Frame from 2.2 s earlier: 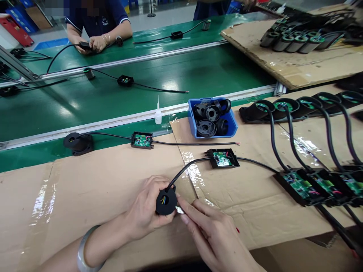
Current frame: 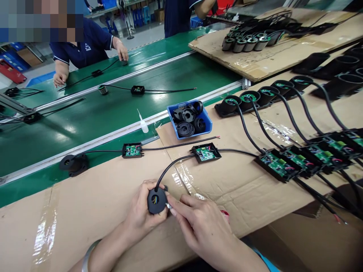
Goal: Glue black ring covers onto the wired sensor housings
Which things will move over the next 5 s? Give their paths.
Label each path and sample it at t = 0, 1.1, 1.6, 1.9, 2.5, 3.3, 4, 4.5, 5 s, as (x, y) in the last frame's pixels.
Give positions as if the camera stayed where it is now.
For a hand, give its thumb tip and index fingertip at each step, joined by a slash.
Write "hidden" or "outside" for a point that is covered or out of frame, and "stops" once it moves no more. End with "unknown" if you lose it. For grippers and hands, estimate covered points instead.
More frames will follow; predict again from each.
red utility knife: (195, 212) (195, 213) (196, 212) (196, 212) (196, 210) (198, 210) (199, 213) (181, 209) (180, 208)
right hand: (177, 207)/(162, 194) (176, 207)/(163, 193) (177, 208)/(163, 194) (176, 208)/(162, 195) (177, 205)/(164, 193) (178, 207)/(166, 195) (178, 208)/(166, 195) (177, 206)/(168, 213) (175, 204)/(187, 227)

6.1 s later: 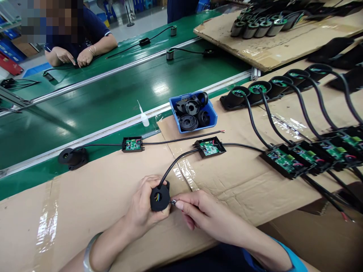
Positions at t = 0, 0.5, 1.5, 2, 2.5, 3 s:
black wired sensor housing with circuit box: (160, 198) (160, 197) (158, 196) (153, 195) (142, 206) (151, 190)
red utility knife: (181, 205) (181, 203) (189, 195) (156, 171) (131, 153) (111, 139)
black ring cover: (159, 198) (159, 197) (157, 195) (152, 194) (141, 206) (150, 191)
left hand: (166, 199)/(164, 185) (166, 198)/(164, 185) (166, 198)/(162, 183) (161, 198)/(156, 182) (105, 204)/(100, 185) (61, 164)/(71, 170)
right hand: (174, 200)/(188, 223) (174, 198)/(188, 223) (175, 194)/(172, 196) (187, 168)/(167, 149) (111, 144)/(111, 136) (104, 141)/(104, 133)

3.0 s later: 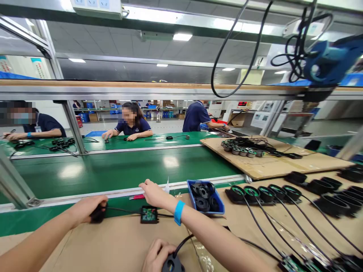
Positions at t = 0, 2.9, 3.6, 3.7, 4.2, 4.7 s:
black wired sensor housing with circuit box: (173, 265) (165, 241) (163, 247) (164, 239) (166, 233) (169, 244)
small white glue bottle: (167, 187) (167, 187) (168, 190) (168, 191) (194, 222) (216, 236)
left hand: (116, 203)/(115, 212) (173, 257)/(173, 228) (170, 223)/(171, 237) (167, 216)/(170, 228) (174, 250)/(168, 224) (178, 267)/(173, 233)
right hand: (140, 196)/(141, 189) (261, 271)/(248, 247) (160, 190)/(162, 187) (161, 186)/(163, 186) (193, 219)/(191, 220) (217, 233)/(213, 226)

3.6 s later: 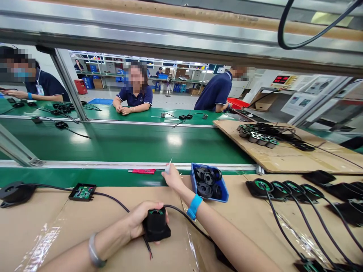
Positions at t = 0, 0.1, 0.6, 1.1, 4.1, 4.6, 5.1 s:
black wired sensor housing with circuit box: (157, 224) (158, 216) (161, 211) (162, 220) (165, 224) stops
small white glue bottle: (168, 168) (168, 170) (191, 203) (208, 214) hidden (187, 216) (182, 216)
left hand: (166, 204)/(166, 215) (164, 196)/(166, 206) (167, 227)/(164, 203) (169, 241)/(169, 211) (174, 243)/(171, 215) (174, 249)/(172, 216) (174, 249)/(172, 216)
right hand: (160, 167)/(162, 164) (161, 164)/(163, 164) (193, 207)/(190, 204) (216, 221)/(212, 212) unknown

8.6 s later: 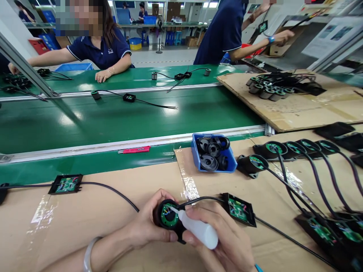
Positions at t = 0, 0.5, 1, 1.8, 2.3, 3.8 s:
black wired sensor housing with circuit box: (168, 216) (168, 215) (167, 209) (157, 193) (158, 195) (158, 198)
small white glue bottle: (197, 229) (197, 235) (240, 214) (163, 143) stops
left hand: (180, 245)/(173, 206) (180, 246)/(172, 206) (177, 231)/(170, 198) (165, 203)/(160, 186) (164, 204)/(161, 188) (156, 204)/(166, 200)
right hand: (190, 229)/(187, 216) (190, 240)/(185, 223) (229, 212)/(227, 197) (154, 140)/(157, 139) (202, 144)/(202, 137) (176, 199)/(177, 199)

